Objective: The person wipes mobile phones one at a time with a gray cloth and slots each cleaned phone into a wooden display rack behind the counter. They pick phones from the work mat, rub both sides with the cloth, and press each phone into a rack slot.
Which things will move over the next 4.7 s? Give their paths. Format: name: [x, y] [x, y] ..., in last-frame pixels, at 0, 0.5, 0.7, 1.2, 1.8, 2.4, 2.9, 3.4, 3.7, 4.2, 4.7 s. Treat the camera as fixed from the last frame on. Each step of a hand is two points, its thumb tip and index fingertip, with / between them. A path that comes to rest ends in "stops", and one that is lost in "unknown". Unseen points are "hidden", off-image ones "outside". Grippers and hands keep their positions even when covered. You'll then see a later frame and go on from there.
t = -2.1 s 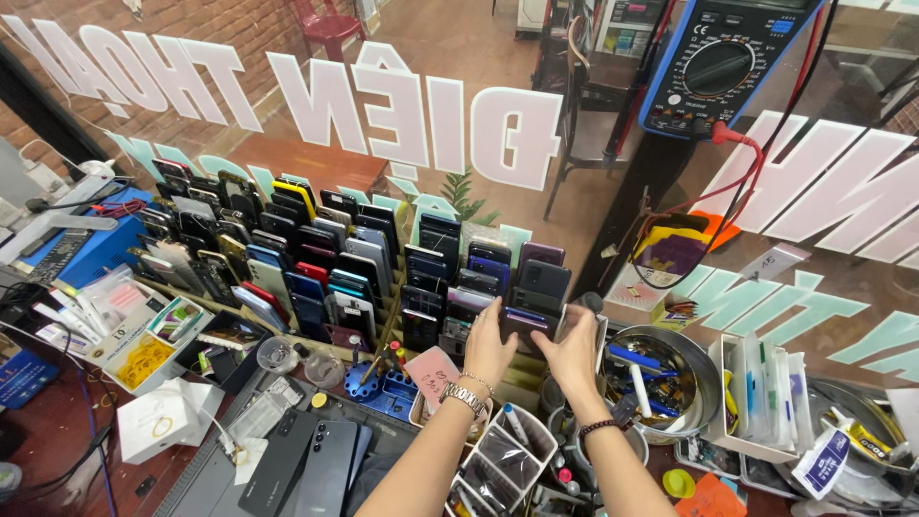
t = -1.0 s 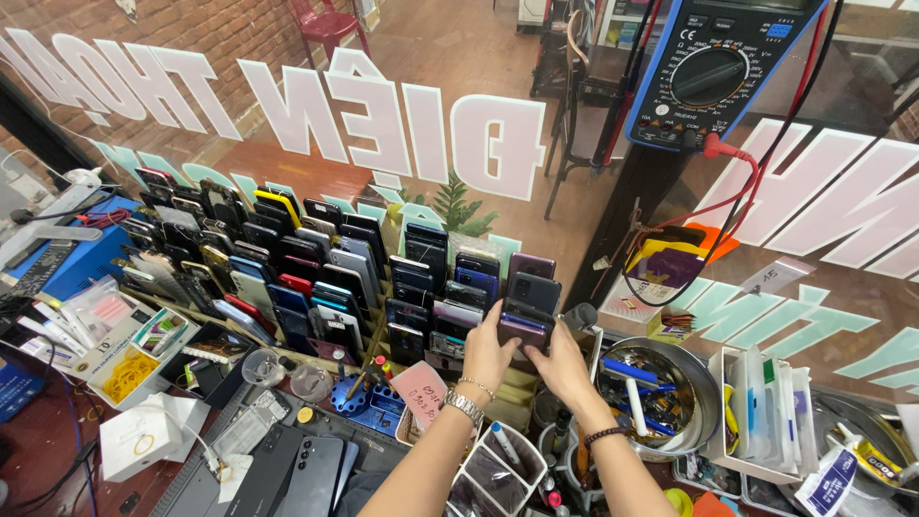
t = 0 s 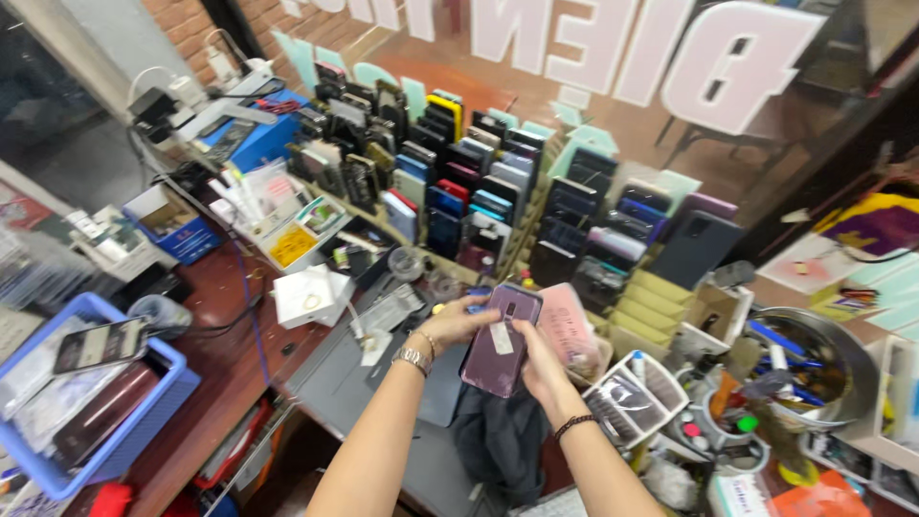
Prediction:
purple phone with white sticker: [501, 339] [442, 375] [436, 378] stops
dark gray phone: [695, 248] [695, 248] [695, 248] [695, 248] [684, 261] [666, 261] [615, 269] [586, 276] [546, 290] [509, 283] [573, 326]
light blue phone: hidden hidden hidden hidden hidden [630, 316] [616, 329] [605, 306] [568, 311] [536, 299] [591, 357]
plain mauve phone: [704, 208] [704, 208] [704, 208] [704, 208] [704, 208] [704, 208] [683, 238] [632, 294] [588, 300] [557, 309] [614, 337]
left hand: [507, 312]/[498, 295] [453, 355]/[442, 328] [446, 358]/[438, 331] [540, 310]/[537, 275] [665, 275]/[641, 231] [648, 267]/[647, 257] [601, 276]/[602, 267] [576, 278]/[584, 265] [537, 285]/[553, 273] [510, 275]/[516, 256] [563, 323]/[574, 313]
right hand: [509, 311]/[502, 303] [443, 352]/[464, 342] [432, 355]/[456, 348] [561, 302]/[558, 293] [681, 267]/[700, 249] [707, 257]/[704, 245] [690, 238]/[698, 234] [635, 272]/[634, 275] [598, 288]/[576, 288] [582, 355]/[567, 358] [667, 318]/[685, 306]

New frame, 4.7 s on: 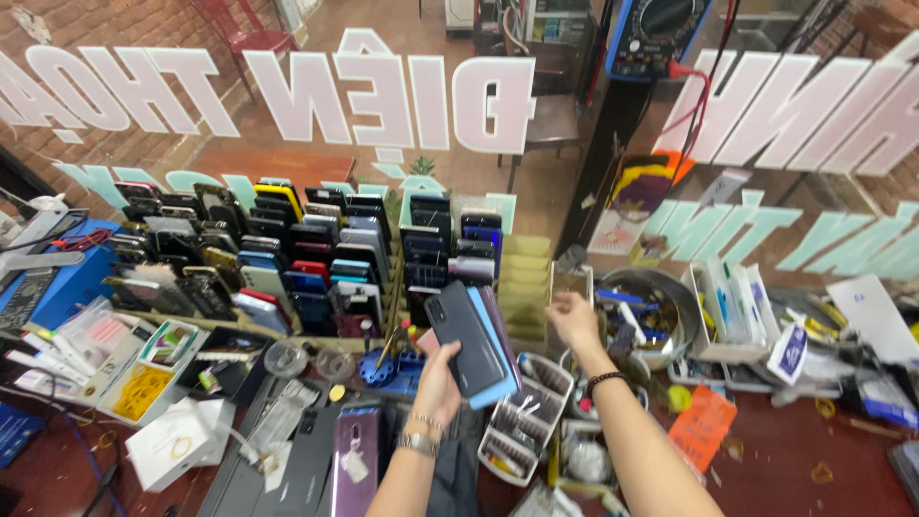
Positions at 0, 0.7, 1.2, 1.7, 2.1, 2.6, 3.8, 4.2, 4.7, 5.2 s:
dark gray phone: [465, 339] [506, 324] [557, 349] [483, 364] [403, 397] [362, 427] [424, 429] [424, 441] [436, 445] [450, 450]
light blue phone: [492, 359] [539, 325] [595, 370] [510, 402] [406, 447] [360, 488] [429, 450] [431, 454] [406, 483] [406, 483]
plain mauve phone: [500, 333] [542, 323] [600, 358] [519, 356] [431, 379] hidden hidden hidden hidden hidden
gray cloth: [454, 474] [454, 474] [454, 474] [454, 474] [454, 474] [419, 471] [489, 401] [505, 395] [434, 424] [443, 388]
left hand: [458, 340]/[465, 327] [498, 329]/[503, 316] [548, 351]/[556, 337] [479, 364]/[483, 347] [403, 388]/[399, 366] [363, 416]/[349, 389] [422, 423]/[403, 396] [422, 432]/[407, 408] [418, 397]/[433, 386] [439, 406]/[439, 380]
right hand: [537, 299]/[547, 283] [555, 272]/[553, 279] [683, 378]/[684, 384] [518, 365]/[524, 352] [413, 394]/[419, 374] [401, 463]/[414, 409] [511, 392]/[520, 363] [526, 385]/[547, 355] [434, 446]/[434, 403] [449, 366]/[461, 340]

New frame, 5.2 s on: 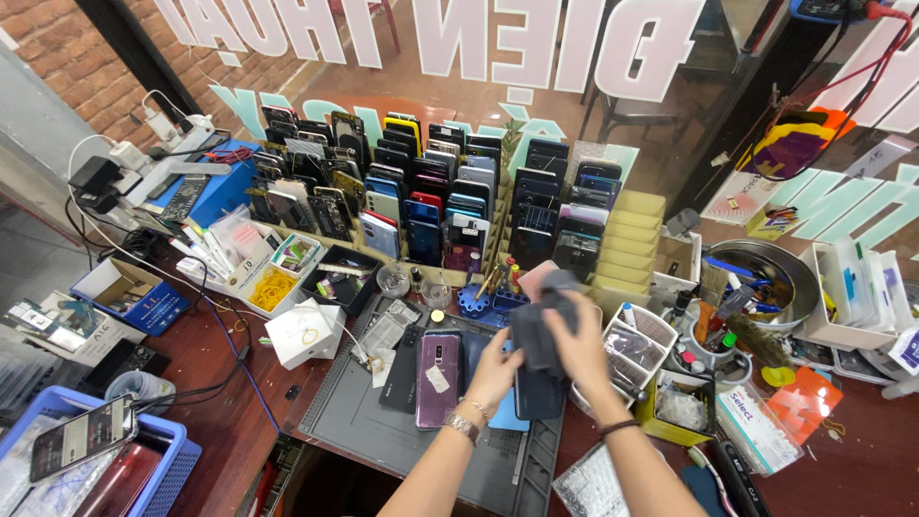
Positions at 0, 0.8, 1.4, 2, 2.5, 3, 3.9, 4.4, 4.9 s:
purple phone with white sticker: [438, 381] [438, 381] [435, 363] [443, 352] [436, 368] stops
dark gray phone: [538, 391] [504, 323] [542, 320] [533, 327] [502, 333] [533, 337] [500, 318] [571, 301] [656, 188]
gray cloth: [543, 330] [525, 364] [549, 373] [543, 376] [543, 337] [550, 309] [542, 385] [534, 414] [534, 414]
left hand: [529, 350]/[530, 327] [495, 322]/[497, 306] [460, 387]/[410, 334] [470, 359]/[415, 322] [496, 312]/[515, 310] [542, 339]/[550, 327] [483, 295]/[480, 282] [577, 286]/[570, 264] [616, 239]/[601, 214]
right hand: [546, 313]/[560, 292] [516, 351]/[539, 322] [560, 335]/[567, 322] [550, 344]/[560, 326] [535, 320]/[555, 302] [538, 294]/[558, 278] [542, 401]/[550, 362] [610, 300]/[606, 288] [676, 182]/[678, 174]

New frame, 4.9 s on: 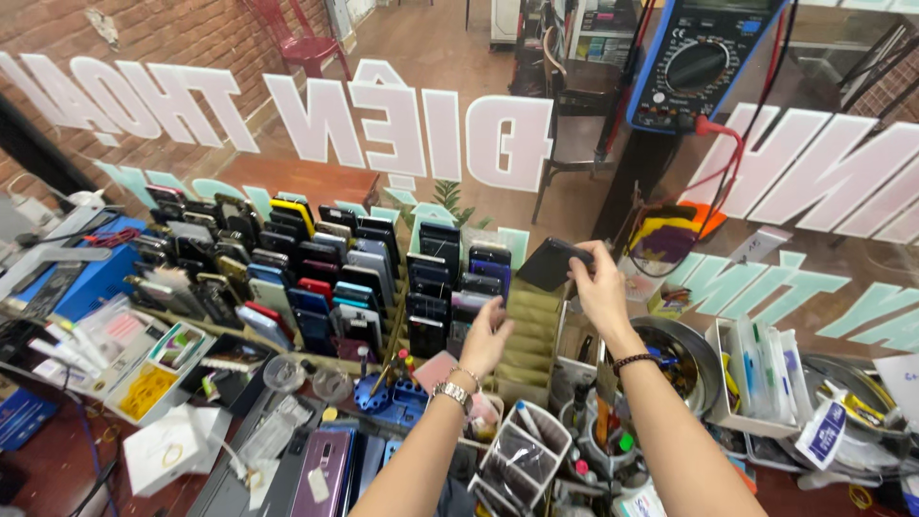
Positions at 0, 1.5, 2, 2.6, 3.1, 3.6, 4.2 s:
light blue phone: [392, 452] [392, 452] [397, 470] [400, 453] [415, 460] [414, 409] [383, 377]
gray cloth: [454, 495] [455, 511] [452, 496] [447, 432] [477, 391] [432, 360] [428, 369]
left hand: [518, 316]/[506, 288] [400, 396]/[410, 393] [415, 496]/[380, 472] [413, 441]/[412, 427] [418, 433]/[425, 418] [412, 381]/[417, 358] [379, 370]/[397, 357]
right hand: [572, 258]/[575, 249] [418, 483]/[424, 436] [452, 462]/[451, 438] [437, 442]/[444, 404] [461, 359]/[468, 346] [429, 343]/[442, 321] [409, 415]/[405, 378]

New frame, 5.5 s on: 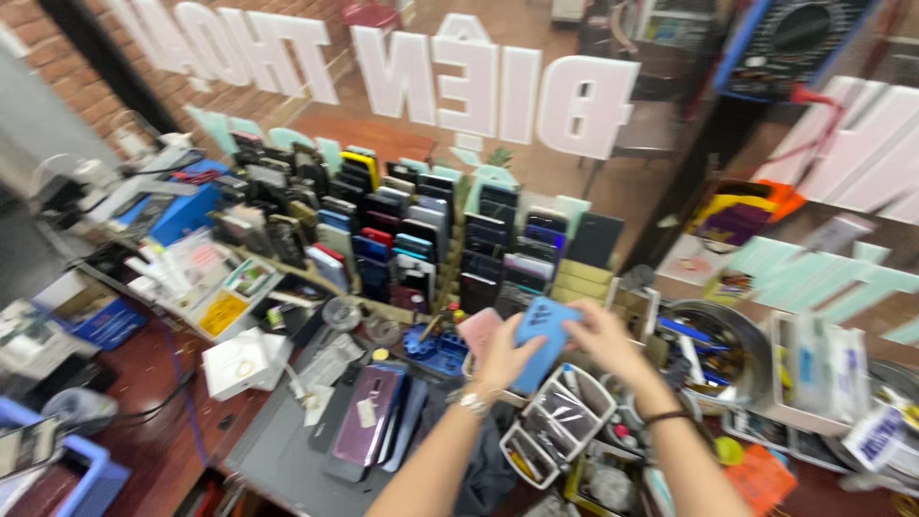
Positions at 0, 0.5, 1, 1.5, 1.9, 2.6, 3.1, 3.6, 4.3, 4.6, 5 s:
purple phone with white sticker: [366, 414] [366, 414] [366, 414] [366, 414] [366, 414] [366, 414] [366, 414] [366, 391] [428, 370] [461, 359] [451, 322]
light blue phone: [540, 343] [605, 246] [594, 256] stops
gray cloth: [481, 460] [481, 460] [481, 460] [481, 460] [481, 460] [463, 444] [488, 409] [465, 412] [440, 340] [498, 352] [469, 397]
left hand: [552, 335]/[542, 314] [586, 294]/[577, 273] [599, 309]/[580, 278] [592, 305]/[571, 275] [538, 331]/[546, 326] [414, 380]/[409, 373] [441, 407]/[421, 383] [392, 401]/[342, 379] [414, 332]/[449, 321] [447, 330]/[474, 337] [449, 316]/[440, 330]
right hand: [561, 322]/[556, 309] [630, 241]/[634, 232] [608, 259]/[613, 248] [610, 262]/[629, 242] [545, 322]/[547, 323] [466, 427]/[459, 399] [500, 387]/[499, 364] [468, 394]/[468, 371] [429, 383]/[427, 347] [497, 323]/[499, 304] [460, 357]/[471, 328]

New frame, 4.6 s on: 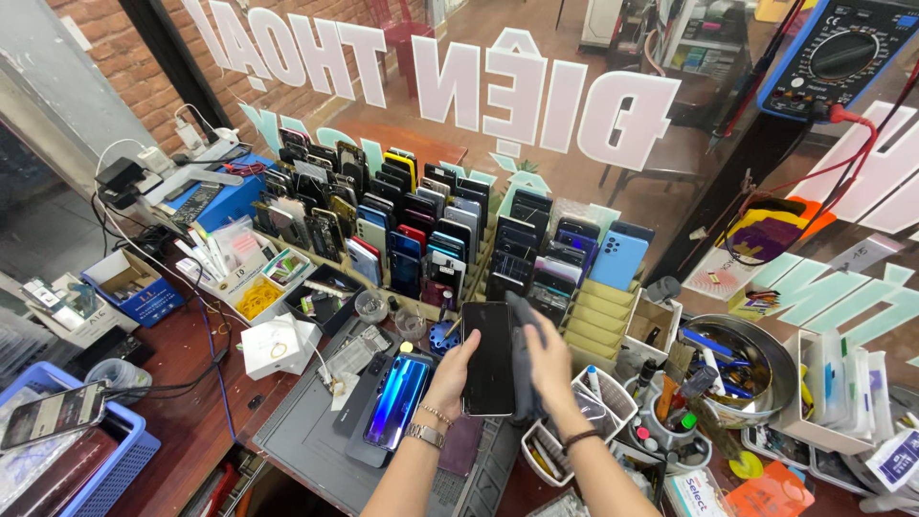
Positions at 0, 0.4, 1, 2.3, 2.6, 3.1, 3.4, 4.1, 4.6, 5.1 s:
purple phone with white sticker: [488, 358] [480, 321] [462, 351] [679, 284] [650, 254] [617, 257] [627, 255] [626, 244] stops
plain mauve phone: [461, 444] [461, 444] [461, 444] [461, 444] [461, 444] [461, 444] [461, 444] [461, 444] [461, 444] [453, 381]
gray cloth: [526, 352] [496, 393] [484, 422] hidden hidden hidden hidden [486, 448] [483, 447] [520, 406]
left hand: [476, 328]/[501, 337] [478, 316]/[467, 329] [448, 323]/[438, 324] [614, 267]/[627, 253] [607, 279]/[617, 276] [604, 272]/[607, 253] [599, 268]/[604, 248] [480, 303]/[480, 300] [456, 398]/[445, 398] [481, 422]/[465, 410]
right hand: [524, 325]/[526, 308] [488, 354]/[499, 329] [484, 374]/[497, 357] [697, 276]/[703, 273] [659, 253]/[658, 246] [631, 261]/[631, 256] [657, 252]/[656, 249] [538, 320]/[536, 317] [480, 438]/[475, 402] [531, 394]/[537, 361]

